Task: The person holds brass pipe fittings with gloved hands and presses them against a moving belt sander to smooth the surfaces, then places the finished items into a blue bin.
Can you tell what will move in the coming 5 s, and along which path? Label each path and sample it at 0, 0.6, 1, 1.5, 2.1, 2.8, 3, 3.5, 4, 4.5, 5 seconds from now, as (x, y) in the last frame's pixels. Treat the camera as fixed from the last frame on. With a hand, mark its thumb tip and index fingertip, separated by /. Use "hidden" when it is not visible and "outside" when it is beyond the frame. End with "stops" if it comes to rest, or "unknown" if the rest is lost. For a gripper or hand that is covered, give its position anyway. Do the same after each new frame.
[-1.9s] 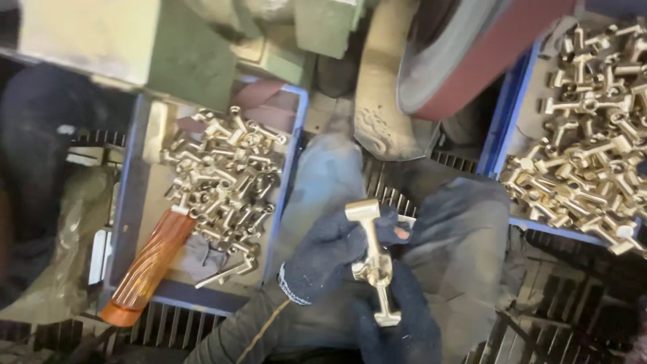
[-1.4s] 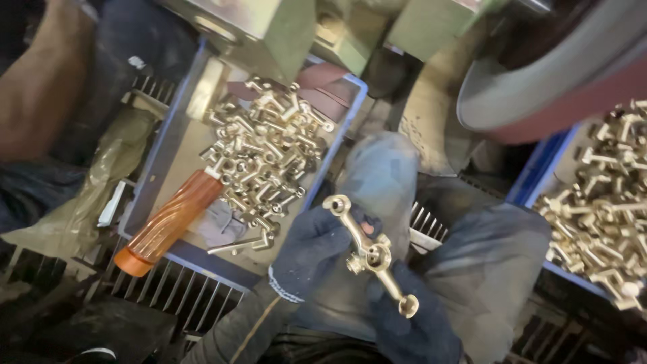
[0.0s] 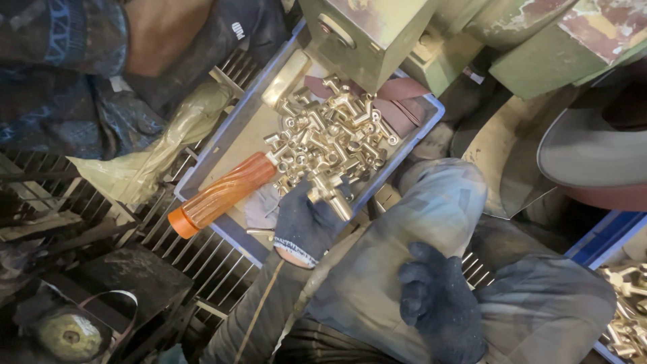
brass pipe fitting: (326, 189) (319, 154) hidden hidden hidden hidden hidden hidden hidden hidden hidden
brass pipe fitting: hidden hidden hidden outside (631, 288) outside (549, 329) (555, 231) (557, 225) (557, 229) (554, 201)
left hand: (309, 179)/(324, 170) (324, 178)/(319, 161) (528, 362)/(543, 346) (517, 276)/(510, 274) (531, 272)/(531, 270) outside (573, 319)/(591, 309) (561, 206)/(555, 205) (537, 201)/(549, 199) (575, 205)/(579, 197) (540, 183)/(543, 192)
right hand: (461, 262)/(416, 251) (449, 281)/(422, 259) (509, 326)/(508, 319) outside (631, 288)/(616, 298) outside/(516, 332) (515, 311)/(509, 298) (530, 235)/(540, 208) (559, 227)/(555, 208) (523, 230)/(536, 208) (547, 203)/(533, 195)

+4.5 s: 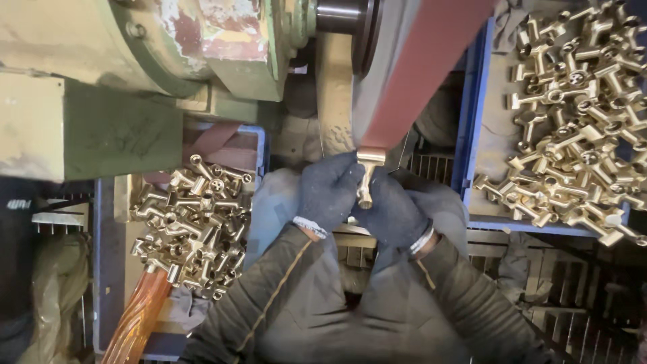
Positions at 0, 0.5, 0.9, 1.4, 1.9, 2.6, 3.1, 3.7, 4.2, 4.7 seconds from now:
brass pipe fitting: (365, 192) (363, 162) (382, 255) (404, 173) (398, 215) (368, 184) (372, 206) (362, 173) (378, 238) (400, 167)
left hand: (358, 167)/(362, 155) (350, 149)/(361, 153) (371, 246)/(383, 225) (376, 170)/(384, 162) (376, 222)/(374, 202) (359, 163)/(363, 167) (359, 181)/(368, 172) (350, 159)/(360, 162) (369, 221)/(376, 202) (378, 169)/(384, 161)
right hand: (348, 206)/(345, 182) (353, 171)/(345, 167) (363, 263)/(368, 226) (402, 178)/(406, 159) (396, 227)/(396, 196) (355, 197)/(347, 174) (353, 221)/(354, 195) (349, 188)/(343, 172) (356, 257)/(361, 216) (404, 175)/(407, 150)

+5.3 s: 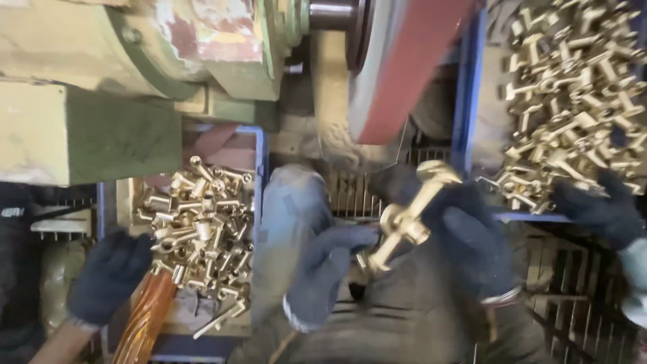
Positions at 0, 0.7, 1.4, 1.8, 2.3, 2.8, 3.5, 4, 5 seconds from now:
brass pipe fitting: (406, 221) (374, 227) (365, 163) (369, 188) (361, 163) (385, 239) (402, 159) (376, 216) (367, 189)
left hand: (348, 252)/(365, 229) (364, 209)/(369, 194) (354, 157)/(360, 155) (360, 166)/(363, 152) (352, 152)/(357, 150) (376, 227)/(383, 207) (377, 151)/(383, 145) (371, 193)/(373, 176) (356, 170)/(361, 158)
right hand: (399, 221)/(400, 196) (360, 243)/(353, 227) (356, 171)/(349, 163) (350, 203)/(349, 175) (351, 171)/(344, 168) (360, 248)/(369, 216) (404, 170)/(395, 143) (359, 237)/(359, 208) (349, 217)/(350, 182)

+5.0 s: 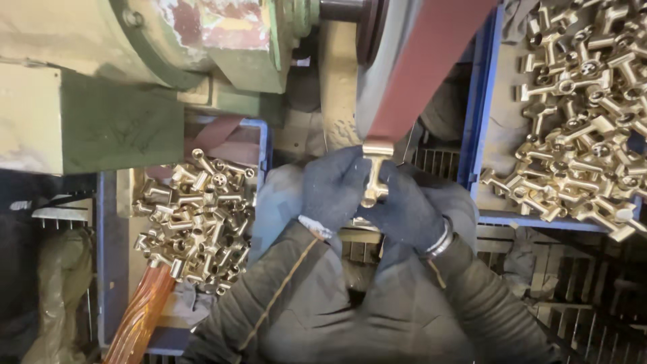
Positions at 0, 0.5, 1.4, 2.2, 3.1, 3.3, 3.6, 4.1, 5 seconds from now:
brass pipe fitting: (374, 188) (368, 163) (411, 168) (359, 322) (246, 352) (224, 351) (128, 265) hidden hidden
brass pipe fitting: (511, 189) (511, 189) (511, 189) (511, 189) (511, 189) hidden hidden hidden (534, 193)
left hand: (363, 168)/(369, 155) (353, 150)/(363, 152) (388, 169)/(394, 162) (333, 298)/(355, 268) (234, 319)/(260, 306) (211, 334)/(241, 317) (151, 270)/(144, 266) (259, 320)/(256, 293) (345, 221)/(343, 200)
right hand: (354, 216)/(356, 180) (363, 172)/(357, 164) (411, 180)/(411, 150) (358, 328)/(374, 286) outside outside (299, 363)/(296, 326) (317, 336)/(312, 321) (518, 193)/(510, 176)

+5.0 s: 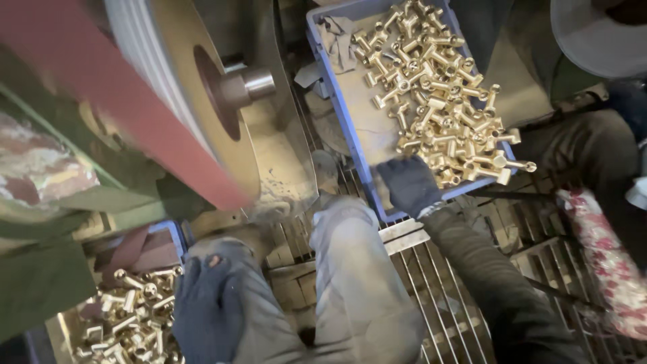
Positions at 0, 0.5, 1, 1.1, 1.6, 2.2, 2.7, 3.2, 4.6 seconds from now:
brass pipe fitting: (414, 174) (360, 293) (291, 327) (278, 290) (271, 243) (266, 250) (264, 236) (271, 265) (280, 272)
left hand: (235, 279)/(226, 262) (294, 338)/(299, 309) (251, 347)/(263, 320) (248, 293)/(253, 270) (251, 219)/(259, 222) (237, 240)/(239, 222) (244, 216)/(253, 219) (241, 250)/(246, 232) (235, 257)/(236, 243)
right hand: (394, 182)/(382, 172) (368, 348)/(379, 337) (285, 348)/(284, 326) (267, 311)/(261, 301) (247, 263)/(239, 235) (245, 271)/(236, 247) (244, 254)/(235, 234) (250, 281)/(241, 247) (281, 291)/(271, 276)

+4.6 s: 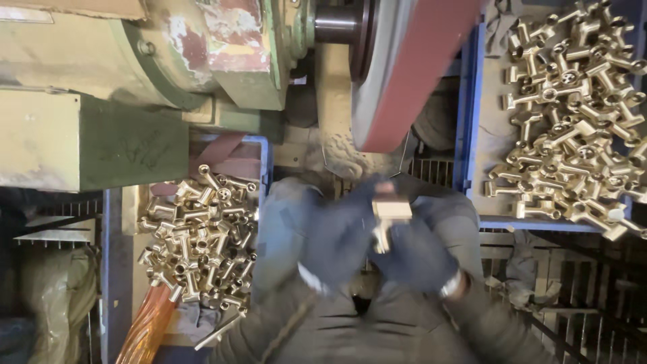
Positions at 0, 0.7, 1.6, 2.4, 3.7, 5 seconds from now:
brass pipe fitting: (382, 233) (369, 166) (366, 177) (397, 231) (404, 190) (366, 352)
left hand: (375, 202)/(376, 189) (358, 169)/(362, 161) (354, 167)/(360, 166) (380, 229)/(381, 209) (381, 191)/(387, 183) (359, 325)/(377, 305)
right hand: (371, 250)/(370, 232) (361, 177)/(353, 171) (354, 193)/(348, 185) (391, 240)/(414, 208) (406, 189)/(397, 157) outside/(361, 314)

